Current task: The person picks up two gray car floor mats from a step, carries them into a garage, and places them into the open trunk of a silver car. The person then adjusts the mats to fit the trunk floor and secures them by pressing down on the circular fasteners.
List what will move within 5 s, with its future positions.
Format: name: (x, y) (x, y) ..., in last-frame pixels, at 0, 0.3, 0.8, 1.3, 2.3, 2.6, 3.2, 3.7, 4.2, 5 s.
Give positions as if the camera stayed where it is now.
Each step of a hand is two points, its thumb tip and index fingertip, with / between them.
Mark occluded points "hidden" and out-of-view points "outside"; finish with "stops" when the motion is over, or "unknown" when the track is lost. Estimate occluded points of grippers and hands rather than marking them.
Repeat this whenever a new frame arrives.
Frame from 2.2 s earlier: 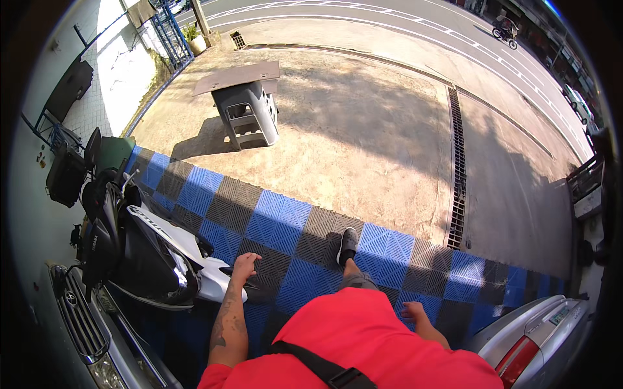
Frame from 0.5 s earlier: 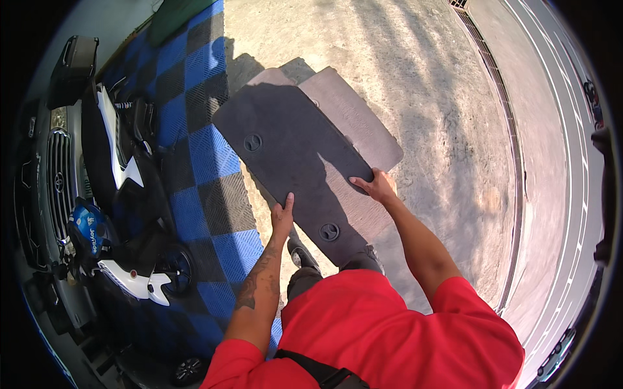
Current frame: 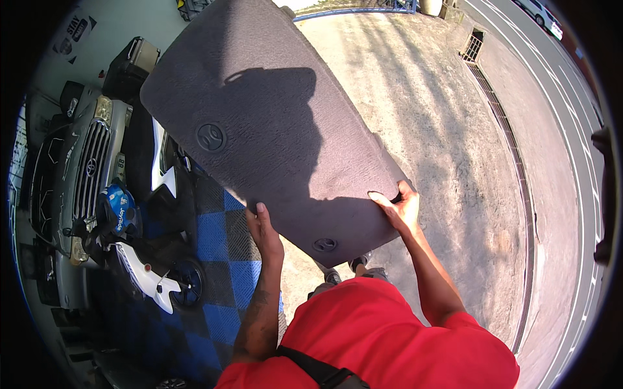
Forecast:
gray carpeted mat with two round fasteners: (273, 131) (176, 179) (186, 274) (324, 230) (500, 260) (502, 268) (513, 130) (375, 137) (373, 307) (458, 320)
left hand: (257, 206)/(266, 200) (173, 223)/(199, 213) (223, 290)/(134, 261) (114, 297)/(92, 279) (536, 237)/(578, 186) (542, 195)/(582, 121) (414, 161)/(403, 142) (354, 215)/(332, 205) (413, 346)/(392, 369) (502, 322)/(496, 333)
right hand: (369, 197)/(390, 200) (312, 253)/(314, 201) (303, 317)/(299, 278) (417, 280)/(422, 225) (495, 254)/(489, 239) (498, 260)/(493, 243) (529, 213)/(530, 203) (456, 147)/(449, 144) (393, 177)/(397, 174) (382, 161)/(381, 163)

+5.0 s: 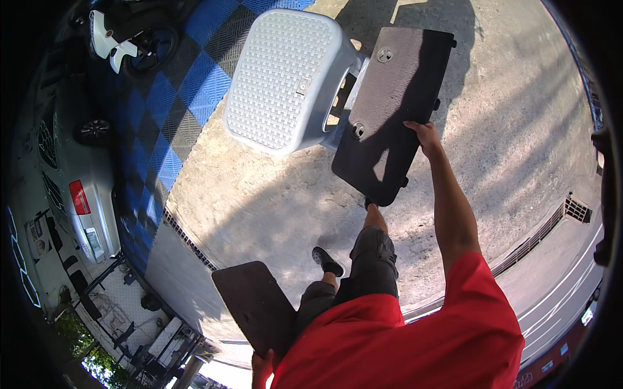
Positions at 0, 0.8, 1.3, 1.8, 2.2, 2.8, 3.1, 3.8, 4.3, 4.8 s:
gray carpeted mat with two round fasteners: (257, 306) (254, 279) (263, 278) (214, 264) (163, 227) (130, 187) (116, 160) (98, 123) (95, 106) (78, 96)
gray carpeted mat with two round fasteners: (394, 112) (288, 225) (179, 218) (125, 150) (98, 134) (82, 101) (74, 93) (80, 60) (97, 58) (104, 54)
left hand: (272, 350)/(264, 346) (265, 296)/(256, 291) (283, 299)/(279, 297) (227, 271)/(228, 273) (173, 234)/(174, 237) (134, 199)/(135, 202) (118, 173)/(120, 174) (98, 131)/(99, 131) (93, 116)/(95, 118) (77, 100)/(79, 99)
right hand: (407, 124)/(406, 123) (324, 249)/(305, 231) (184, 229)/(182, 215) (111, 146)/(114, 131) (88, 135)/(90, 120) (70, 101)/(74, 91) (64, 95)/(68, 87) (73, 61)/(76, 55) (93, 57)/(96, 51) (104, 57)/(107, 54)

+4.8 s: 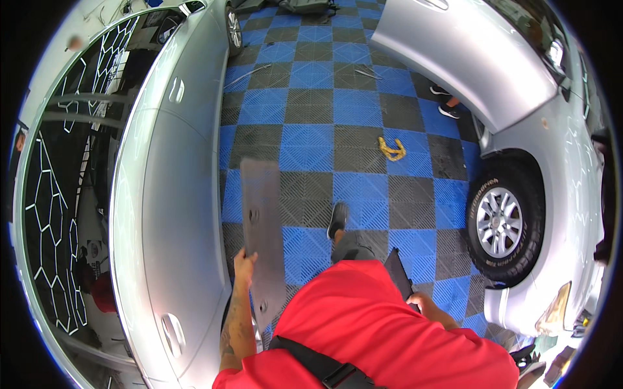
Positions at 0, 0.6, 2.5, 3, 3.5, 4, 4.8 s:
gray carpeted mat with two round fasteners: (263, 238) (259, 23) outside outside outside outside outside
gray carpeted mat with two round fasteners: (400, 277) (365, 121) (360, 41) (375, 9) (377, 14) outside outside
left hand: (257, 255)/(254, 245) (238, 43)/(237, 41) outside outside outside outside outside
right hand: (402, 302)/(404, 300) (378, 137)/(382, 125) (348, 41)/(352, 46) (373, 10)/(379, 12) (370, 13)/(376, 17) outside outside

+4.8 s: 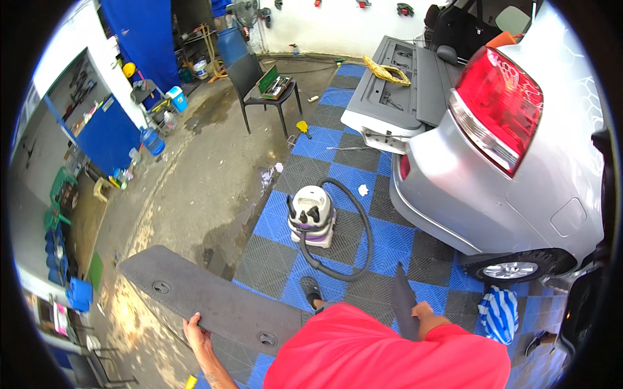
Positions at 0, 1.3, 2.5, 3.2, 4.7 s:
gray carpeted mat with two round fasteners: (214, 301) (208, 138) (363, 40) (416, 74) (411, 65)
gray carpeted mat with two round fasteners: (405, 303) (392, 151) (398, 133) (394, 125) (391, 131)
left hand: (197, 316)/(187, 308) (193, 132)/(194, 128) (337, 24)/(342, 28) (403, 55)/(406, 61) (354, 122)/(372, 131)
right hand: (410, 316)/(418, 309) (398, 148)/(410, 149) (404, 133)/(413, 148) (345, 136)/(342, 146) (337, 123)/(333, 141)

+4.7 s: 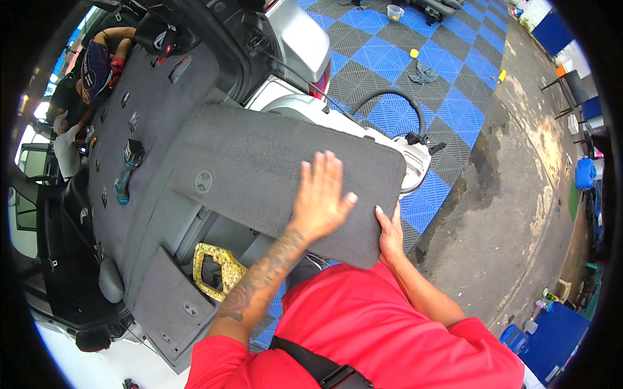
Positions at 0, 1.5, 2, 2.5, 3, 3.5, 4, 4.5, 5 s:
gray carpeted mat with two round fasteners: (287, 180) (267, 174) (267, 174) (281, 176) stops
left hand: (352, 196)/(335, 160) (268, 226)/(255, 191) (267, 229)/(264, 193) (282, 147)/(268, 122) (338, 195)/(338, 160) (241, 126)/(220, 113) (310, 148)/(290, 118) (225, 122)/(204, 110) (312, 148)/(293, 117)
right hand: (379, 207)/(386, 194) (317, 156)/(330, 122) (281, 202)/(283, 166) (375, 154)/(393, 134) (378, 156)/(393, 140) (376, 158)/(392, 143) (375, 158)/(391, 144) (377, 159)/(392, 144) (385, 152)/(397, 135)

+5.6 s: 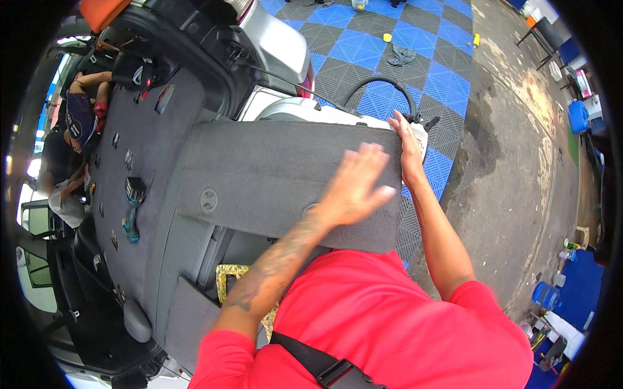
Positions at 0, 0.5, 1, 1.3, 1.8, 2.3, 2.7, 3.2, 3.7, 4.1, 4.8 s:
gray carpeted mat with two round fasteners: (190, 321) (190, 321) (190, 321) (190, 321) (190, 321) (190, 321) (190, 321) (190, 321) (202, 330) (209, 357) (210, 363)
gray carpeted mat with two round fasteners: (287, 183) (287, 180) (284, 181) (263, 182) stops
yellow patterned trim piece: (238, 284) (238, 284) (238, 284) (238, 284) (261, 295) (237, 280) (110, 239) (153, 239) stops
left hand: (387, 194)/(381, 154) (331, 155)/(305, 125) (406, 237)/(395, 242) (329, 283)/(317, 264) (308, 360)/(300, 345) (298, 368)/(293, 355) (262, 372)/(257, 361) (239, 381)/(237, 373) (196, 361)/(193, 360) (193, 374)/(189, 369) (202, 382)/(196, 378)
right hand: (404, 122)/(395, 112) (405, 127)/(388, 118) (403, 119)/(388, 115) (360, 118)/(358, 97) (302, 310)/(264, 301) (263, 282)/(258, 266) (130, 252)/(119, 235) (207, 258)/(205, 238) (224, 281)/(233, 260) (246, 315)/(253, 296) (234, 315)/(237, 298)

